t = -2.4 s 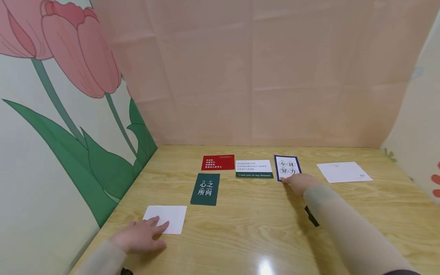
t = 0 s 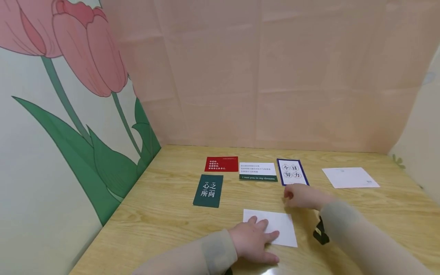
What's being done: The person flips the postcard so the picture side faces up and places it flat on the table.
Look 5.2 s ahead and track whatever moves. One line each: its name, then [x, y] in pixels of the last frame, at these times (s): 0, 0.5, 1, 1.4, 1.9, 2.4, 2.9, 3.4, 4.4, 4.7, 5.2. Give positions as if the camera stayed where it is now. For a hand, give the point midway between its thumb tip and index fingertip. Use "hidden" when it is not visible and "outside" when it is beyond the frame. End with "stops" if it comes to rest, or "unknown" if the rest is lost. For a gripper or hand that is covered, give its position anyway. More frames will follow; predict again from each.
blue postcard with large white characters and a white back: [269, 228] [270, 228] [270, 228] [269, 227] [269, 227] [269, 226] [266, 215] [264, 209] [263, 224] [263, 226] [264, 229]
left hand: [289, 249] [284, 244] [261, 222] [261, 221] [260, 220] [258, 215] [257, 205] [254, 208] [254, 236] [254, 242] [256, 244]
right hand: [293, 203] [292, 223] [291, 223] [291, 222] [291, 222] [291, 217] [291, 207] [291, 209] [291, 241] [291, 244] [292, 245]

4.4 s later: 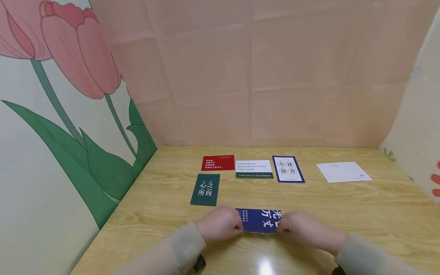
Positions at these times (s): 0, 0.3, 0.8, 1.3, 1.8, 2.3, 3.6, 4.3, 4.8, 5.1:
blue postcard with large white characters and a white back: [260, 221] [260, 223] [261, 226] [262, 230] [260, 236] [247, 240] [232, 242] [201, 247] [173, 243] [164, 229]
red postcard with two rows of large characters and a white back: [344, 172] [344, 172] [344, 172] [344, 172] [344, 172] [344, 172] hidden [349, 206] [324, 218] [306, 221]
left hand: [251, 233] [252, 238] [253, 240] [255, 243] [264, 250] [263, 254] [244, 257] [214, 261] [189, 252] [178, 235]
right hand: [288, 236] [288, 239] [289, 240] [293, 235] [285, 234] [286, 220] unknown

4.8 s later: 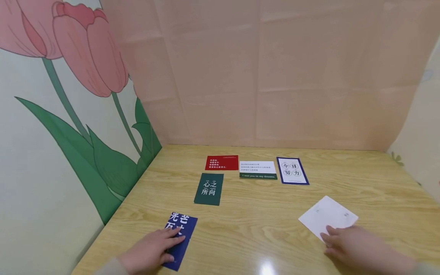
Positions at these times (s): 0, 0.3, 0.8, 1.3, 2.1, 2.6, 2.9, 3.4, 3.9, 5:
blue postcard with large white characters and a white back: [175, 240] [167, 226] [164, 205] [169, 191] [173, 183] stops
red postcard with two rows of large characters and a white back: [329, 220] [310, 222] [298, 222] [275, 222] [263, 223] [265, 225] stops
left hand: [191, 250] [180, 233] [178, 211] [180, 196] [185, 185] [235, 200] [261, 223] [261, 227] [261, 226] [256, 221]
right hand: [332, 246] [319, 251] [305, 249] [276, 249] [259, 250] [257, 250] unknown

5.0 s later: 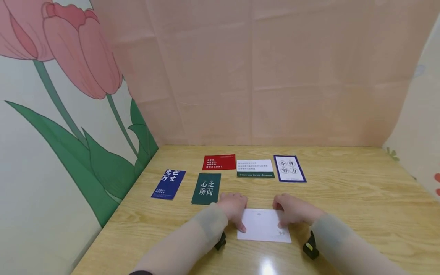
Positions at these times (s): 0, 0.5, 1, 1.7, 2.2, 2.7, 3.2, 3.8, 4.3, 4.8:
red postcard with two rows of large characters and a white back: [264, 225] [264, 225] [264, 225] [263, 220] [260, 207] [260, 212] [260, 218] [259, 221] stops
left hand: [254, 220] [255, 218] [254, 219] [252, 208] [250, 204] [250, 216] [250, 229] [249, 237] [250, 240] [251, 242]
right hand: [285, 219] [285, 218] [285, 219] [287, 209] [286, 202] [289, 220] [288, 233] [287, 239] stops

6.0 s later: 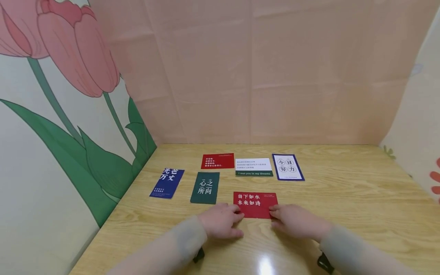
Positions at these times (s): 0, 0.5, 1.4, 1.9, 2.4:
red postcard with two rows of large characters and a white back: [256, 205] [254, 197] [253, 191] stops
left hand: [253, 228] [251, 216] [251, 210] stops
right hand: [278, 222] [276, 211] [274, 206] stops

